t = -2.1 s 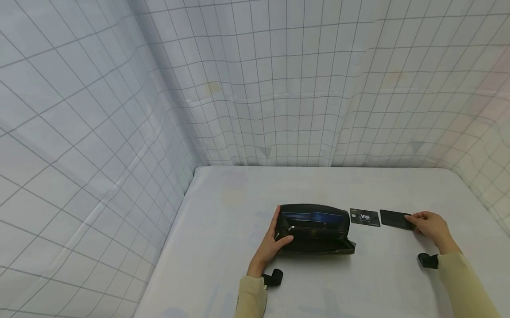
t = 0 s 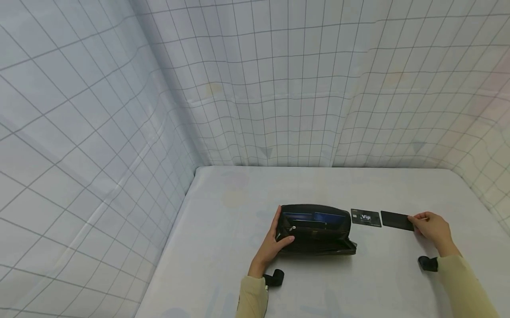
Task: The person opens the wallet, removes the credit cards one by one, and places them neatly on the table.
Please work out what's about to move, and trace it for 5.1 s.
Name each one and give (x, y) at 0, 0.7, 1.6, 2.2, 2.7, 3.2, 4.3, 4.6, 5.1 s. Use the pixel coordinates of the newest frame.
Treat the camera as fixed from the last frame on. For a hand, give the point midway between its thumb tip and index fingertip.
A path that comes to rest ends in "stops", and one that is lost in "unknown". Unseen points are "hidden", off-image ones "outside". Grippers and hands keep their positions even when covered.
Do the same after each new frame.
right hand: (404, 220) (386, 205) (313, 203) (303, 214) stops

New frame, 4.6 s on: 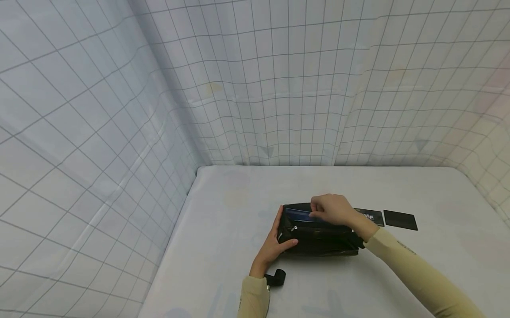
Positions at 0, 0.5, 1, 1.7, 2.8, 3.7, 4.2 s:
blue credit card: (300, 216) (300, 215) (300, 214) (301, 213) (302, 210) (314, 203) (328, 200)
right hand: (305, 215) (305, 215) (305, 215) (304, 209) (305, 205) (315, 199) (329, 193)

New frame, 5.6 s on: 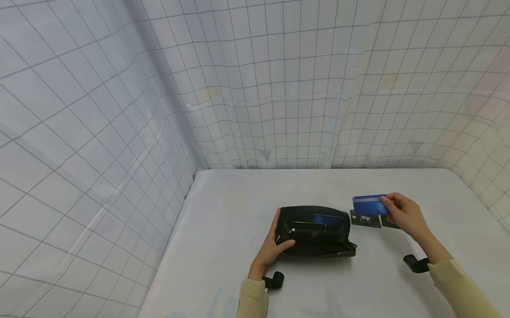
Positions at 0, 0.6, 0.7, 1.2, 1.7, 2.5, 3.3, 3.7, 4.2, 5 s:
blue credit card: (371, 205) (397, 212) (402, 213) (419, 215) (429, 221) (431, 224) stops
right hand: (373, 200) (402, 206) (407, 207) (424, 210) (434, 216) (437, 217) (438, 219) stops

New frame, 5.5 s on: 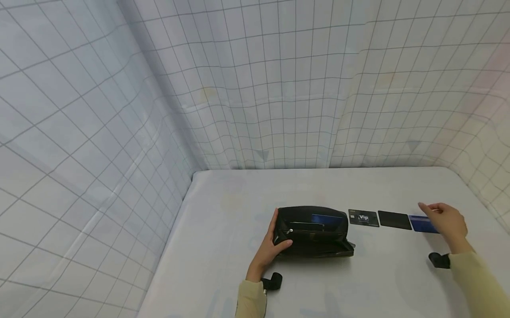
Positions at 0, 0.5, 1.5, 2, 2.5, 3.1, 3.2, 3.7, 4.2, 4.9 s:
right hand: (416, 209) (361, 204) (322, 216) stops

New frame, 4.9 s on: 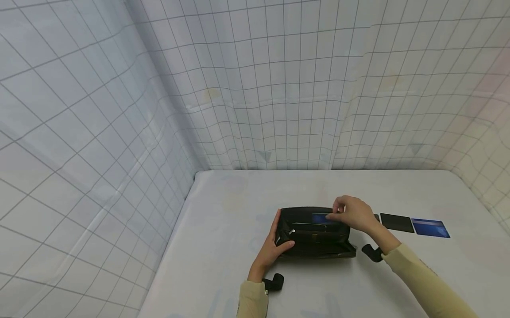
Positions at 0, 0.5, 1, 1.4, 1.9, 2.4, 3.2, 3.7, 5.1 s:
right hand: (323, 217) (328, 215) (331, 215) (333, 216) (333, 214) (333, 213) (331, 212) (331, 212) (333, 208)

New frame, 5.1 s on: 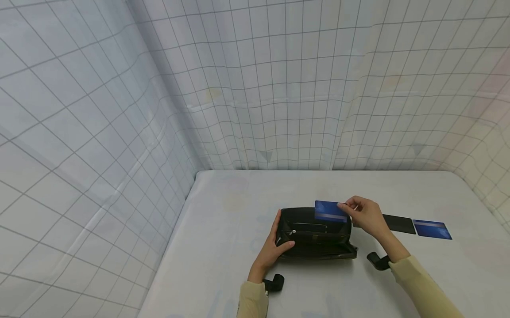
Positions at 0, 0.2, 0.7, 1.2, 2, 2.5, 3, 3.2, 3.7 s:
blue credit card: (331, 211) (332, 210) (333, 210) (336, 210) (347, 208) (363, 208) (371, 212) (372, 217) (373, 226)
right hand: (334, 209) (334, 208) (336, 207) (338, 206) (350, 203) (365, 204) (373, 209) (374, 213) (374, 221)

